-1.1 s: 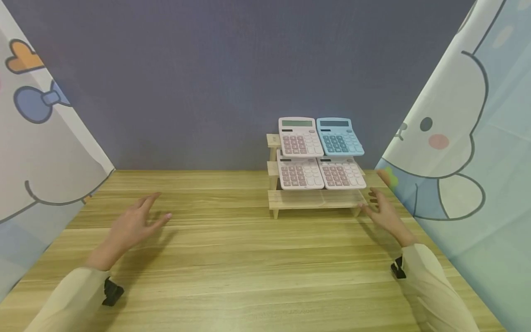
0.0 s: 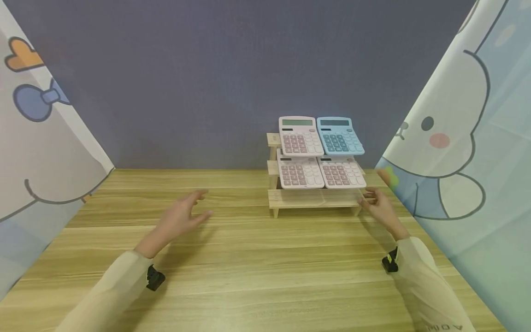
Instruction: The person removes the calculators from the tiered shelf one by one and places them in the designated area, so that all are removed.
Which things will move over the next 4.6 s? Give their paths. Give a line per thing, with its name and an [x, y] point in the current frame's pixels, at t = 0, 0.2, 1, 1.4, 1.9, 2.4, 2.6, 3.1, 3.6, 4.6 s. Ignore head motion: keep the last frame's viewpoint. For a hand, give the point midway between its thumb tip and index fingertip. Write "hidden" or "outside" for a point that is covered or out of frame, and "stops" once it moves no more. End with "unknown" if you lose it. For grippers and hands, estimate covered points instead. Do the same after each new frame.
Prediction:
left hand: [205, 204] [213, 205] [245, 205] [256, 200] [263, 196] [269, 199] stops

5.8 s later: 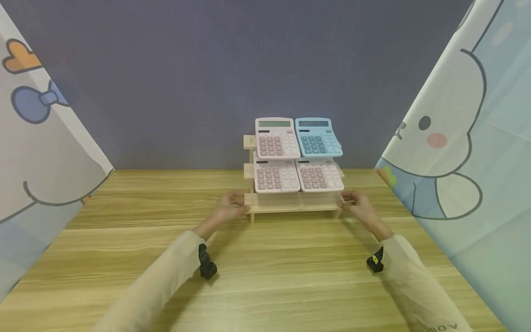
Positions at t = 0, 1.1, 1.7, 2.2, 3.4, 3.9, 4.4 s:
right hand: [343, 201] [343, 202] [342, 201] [342, 201] [342, 201] [343, 200] [354, 185]

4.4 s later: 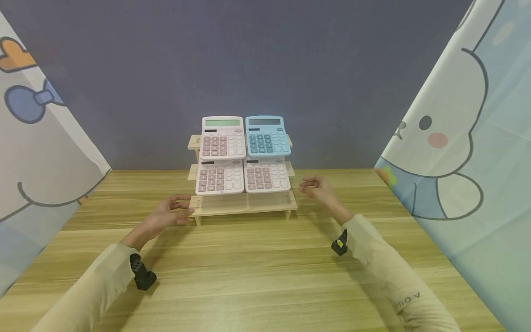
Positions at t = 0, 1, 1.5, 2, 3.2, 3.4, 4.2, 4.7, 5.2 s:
blue calculator: [267, 136] [267, 136] [267, 136] [267, 136] [267, 135] [267, 135] [270, 134] [275, 135] [286, 136]
right hand: [303, 185] [299, 155] [290, 153] [287, 150] [287, 149] [287, 149] [289, 148] [296, 148] [307, 150]

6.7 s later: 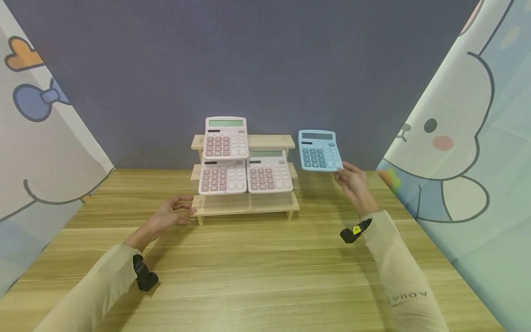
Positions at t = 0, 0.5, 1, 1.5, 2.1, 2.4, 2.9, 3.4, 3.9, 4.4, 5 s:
blue calculator: [319, 150] [319, 162] [315, 174] [315, 180] [315, 183] stops
right hand: [341, 166] [340, 177] [336, 187] [336, 192] [336, 195] [336, 196] [334, 199] [334, 201] [335, 201] [335, 202] [339, 197]

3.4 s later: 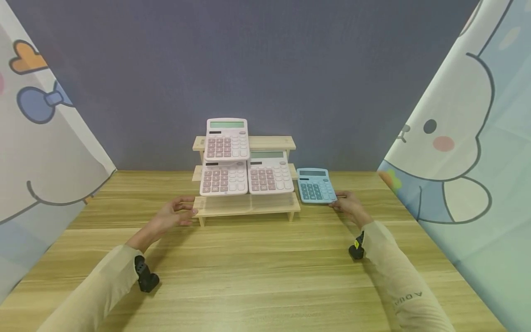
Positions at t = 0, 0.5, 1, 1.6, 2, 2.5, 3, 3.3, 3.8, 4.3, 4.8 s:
right hand: [335, 202] [337, 202] [336, 203] [340, 198] [338, 189] [325, 181] [306, 174] [295, 167] [274, 164] [258, 159] [248, 156]

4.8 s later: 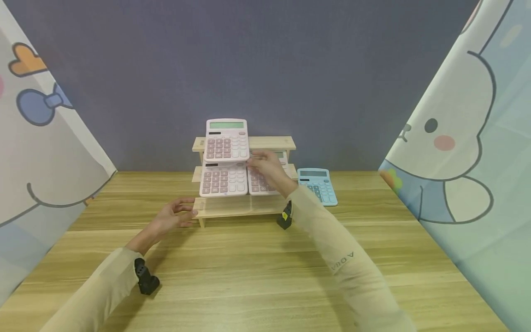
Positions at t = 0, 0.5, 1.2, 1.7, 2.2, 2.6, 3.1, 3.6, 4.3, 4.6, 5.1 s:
pink calculator: [227, 139] [227, 139] [227, 140] [227, 141] [228, 140] [230, 140] [234, 141] [243, 141] [267, 142] [277, 142] [295, 143]
right hand: [247, 156] [244, 153] [244, 154] [244, 153] [245, 154] [247, 154] [251, 153] [261, 154] [286, 157] [297, 158] [316, 159]

